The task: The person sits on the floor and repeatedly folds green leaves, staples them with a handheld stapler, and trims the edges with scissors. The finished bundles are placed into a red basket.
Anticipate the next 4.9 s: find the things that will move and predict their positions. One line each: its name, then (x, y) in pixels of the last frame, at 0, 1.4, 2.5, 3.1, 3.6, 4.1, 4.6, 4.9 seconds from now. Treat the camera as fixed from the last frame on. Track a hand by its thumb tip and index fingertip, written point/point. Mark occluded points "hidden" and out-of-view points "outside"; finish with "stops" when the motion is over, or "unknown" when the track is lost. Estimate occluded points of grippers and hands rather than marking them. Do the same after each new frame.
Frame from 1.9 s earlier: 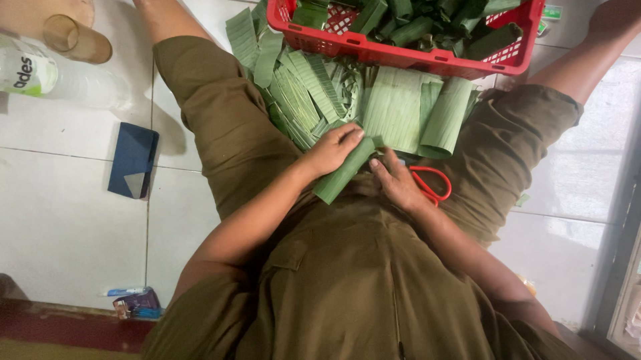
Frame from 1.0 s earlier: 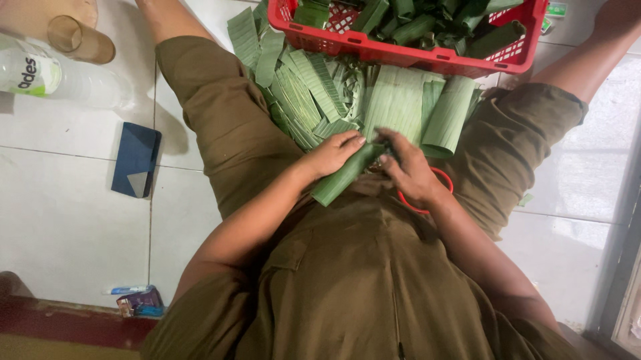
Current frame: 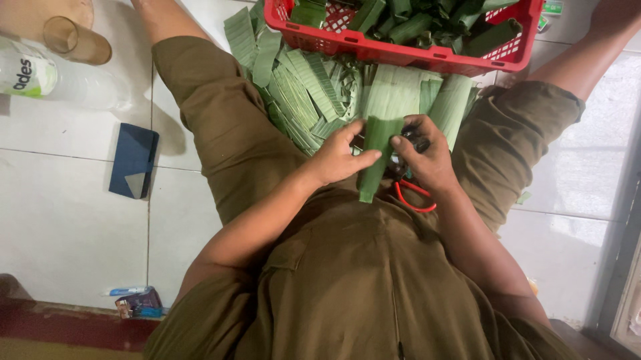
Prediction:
rolled banana leaf bundle: (377, 156) (375, 153) (385, 171) (383, 177) (367, 178) (357, 173) (353, 180) (352, 182)
teal stapler: (413, 143) (396, 154) (412, 161) (410, 164) (405, 170) (386, 190) (381, 175) (381, 173)
left hand: (378, 152)/(381, 127) (361, 125)/(363, 121) (365, 154)/(375, 148) (375, 145)/(379, 143) (378, 149)/(376, 147) (365, 141)/(371, 148) (364, 154)/(364, 156) (366, 157)/(366, 160)
right hand: (395, 139)/(401, 128) (373, 153)/(390, 124) (392, 152)/(391, 145) (390, 153)/(395, 149) (386, 147)/(385, 147) (390, 164)/(380, 154) (365, 186)/(377, 157) (370, 182)/(383, 161)

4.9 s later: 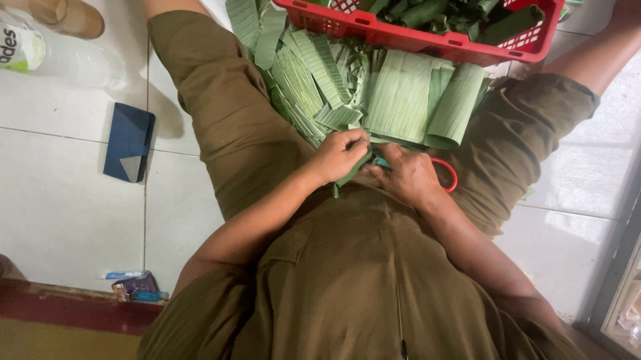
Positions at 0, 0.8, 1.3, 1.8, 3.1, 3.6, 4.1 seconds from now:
rolled banana leaf bundle: (353, 170) (368, 133) (415, 68) outside stops
teal stapler: (381, 161) (403, 159) (431, 127) (384, 101) hidden hidden (427, 128)
narrow pale leaf strip: hidden hidden (339, 74) (339, 74) (318, 88) (336, 92) (344, 99)
thin dark leaf scrap: hidden hidden hidden hidden hidden (379, 123) (398, 106)
left hand: (366, 144)/(367, 147) (372, 106)/(379, 101) (319, 86)/(317, 78) (325, 86)/(328, 78) (316, 89)/(310, 77) (332, 96)/(334, 81) (335, 96)/(340, 80)
right hand: (369, 170)/(384, 149) (387, 143)/(393, 138) (424, 89)/(433, 78) (371, 93)/(374, 84) (364, 150)/(369, 127) (388, 129)/(390, 123) (425, 107)/(427, 101)

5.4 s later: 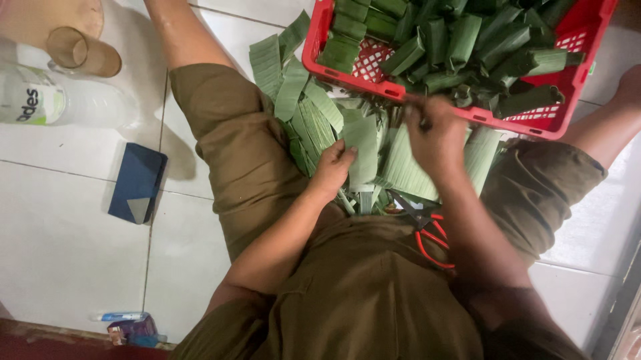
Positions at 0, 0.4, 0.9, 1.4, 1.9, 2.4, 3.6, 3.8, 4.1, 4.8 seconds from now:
teal stapler: (425, 123) hidden hidden hidden hidden hidden (427, 194) (453, 202) (456, 212) (400, 194)
narrow pale leaf strip: (361, 152) (362, 177) (366, 182) (367, 166) (370, 156) (368, 136) (422, 153) (462, 158) (466, 167) (395, 158)
small dark folded leaf packet: hidden (339, 41) (344, 52) (369, 157) (371, 141) (367, 139) (422, 155) (462, 160) (466, 169) (395, 160)
wide curled banana leaf wrapper: (481, 157) (481, 157) (481, 157) (481, 157) (481, 157) (481, 157) (481, 157) (481, 157) (470, 150) (434, 182)
left hand: (354, 151)/(361, 147) (355, 174)/(358, 167) (358, 176)/(356, 169) (349, 134)/(368, 142) (362, 135)/(369, 127) (360, 144)/(366, 142) (391, 140)/(380, 124) (436, 157)/(425, 127) (432, 159)/(441, 116) (362, 143)/(381, 149)
right hand: (412, 110)/(409, 101) (353, 51)/(347, 42) (350, 67)/(357, 42) (374, 167)/(376, 148) (393, 180)/(382, 168) (375, 161)/(389, 141) (423, 162)/(430, 147) (465, 169)/(473, 150) (474, 179)/(481, 161) (398, 164)/(403, 150)

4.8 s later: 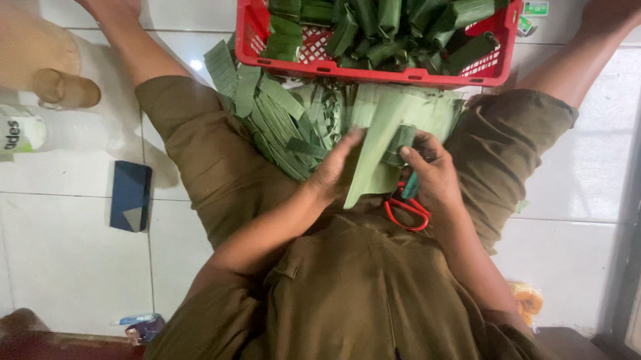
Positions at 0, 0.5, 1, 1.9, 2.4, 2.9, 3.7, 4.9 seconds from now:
teal stapler: (412, 181) (403, 157) (382, 161) (397, 173) (396, 182) (399, 156) (402, 162) (402, 178)
wide curled banana leaf wrapper: (383, 148) (362, 159) (353, 155) (359, 179) (357, 188) stops
left hand: (362, 136)/(384, 138) (369, 156)/(372, 139) (363, 157)/(367, 132) (375, 148)/(366, 126) (368, 148)/(369, 141) (369, 142)/(373, 134) (366, 147)/(366, 140) (375, 144)/(376, 150)
right hand: (404, 151)/(408, 136) (390, 148)/(388, 140) (358, 166)/(372, 135) (375, 145)/(374, 136) (387, 144)/(385, 142) (378, 152)/(391, 126) (382, 154)/(380, 144) (386, 143)/(386, 143)

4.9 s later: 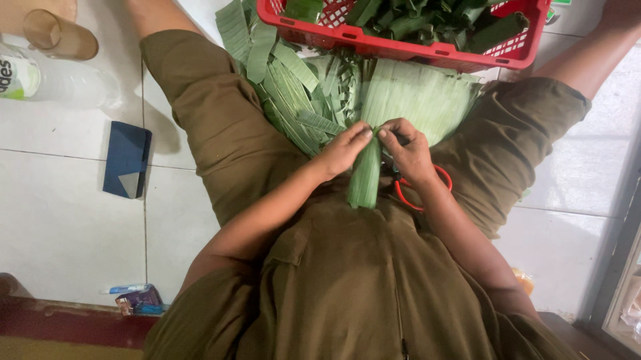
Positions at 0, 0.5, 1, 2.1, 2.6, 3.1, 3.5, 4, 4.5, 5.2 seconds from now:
teal stapler: (395, 168) (381, 182) (387, 166) (413, 129) (395, 158) (400, 157) (394, 160) (388, 165) (392, 165) (389, 179)
wide curled banana leaf wrapper: (366, 169) (349, 167) (346, 180) (354, 156) (366, 125) (368, 164) (362, 180) (365, 178) (366, 179) (360, 162)
left hand: (371, 133)/(371, 139) (358, 128)/(365, 138) (370, 146)/(369, 145) (347, 122)/(370, 124) (373, 141)/(363, 110) (372, 141)/(375, 134) (357, 160)/(361, 154) (364, 158)/(356, 145) (369, 162)/(362, 155) (358, 137)/(368, 141)
right hand: (382, 132)/(382, 132) (371, 176)/(369, 159) (376, 176)/(384, 144) (394, 132)/(405, 98) (384, 157)/(389, 137) (382, 145)/(384, 137) (378, 153)/(377, 146) (371, 163)/(375, 157) (375, 163)/(378, 155) (384, 154)/(380, 151)

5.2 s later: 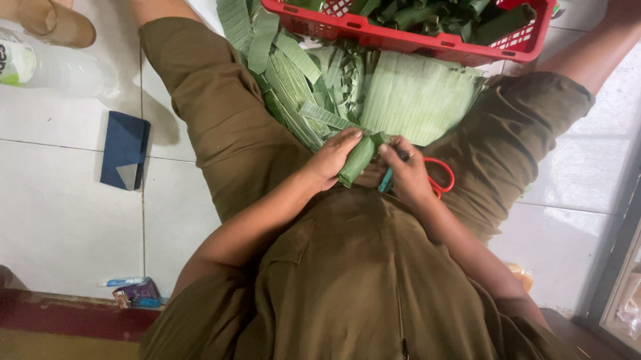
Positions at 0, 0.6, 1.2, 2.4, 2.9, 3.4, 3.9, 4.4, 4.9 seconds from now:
teal stapler: (389, 175) (377, 165) (372, 166) (406, 100) stops
red-handled scissors: (433, 175) (433, 175) (433, 175) (413, 162) (395, 174) (389, 171) (397, 173) (411, 184) (412, 176)
wide curled banana leaf wrapper: (360, 158) (351, 171) (346, 178) (348, 146) (344, 166) (339, 170) (332, 30) (388, 31) (388, 31)
left hand: (357, 133)/(367, 137) (363, 147)/(360, 146) (364, 152)/(357, 156) (345, 120)/(359, 113) (353, 143)/(358, 141) (349, 153)/(350, 145) (336, 39)/(335, 15) (298, 85)/(298, 86) (296, 114)/(292, 115)
right hand: (383, 150)/(379, 148) (363, 175)/(372, 144) (362, 176)/(371, 155) (417, 173)/(430, 156) (391, 188)/(409, 166) (381, 180)/(402, 166) (396, 184)/(405, 166) (418, 199)/(422, 182) (419, 189)/(427, 178)

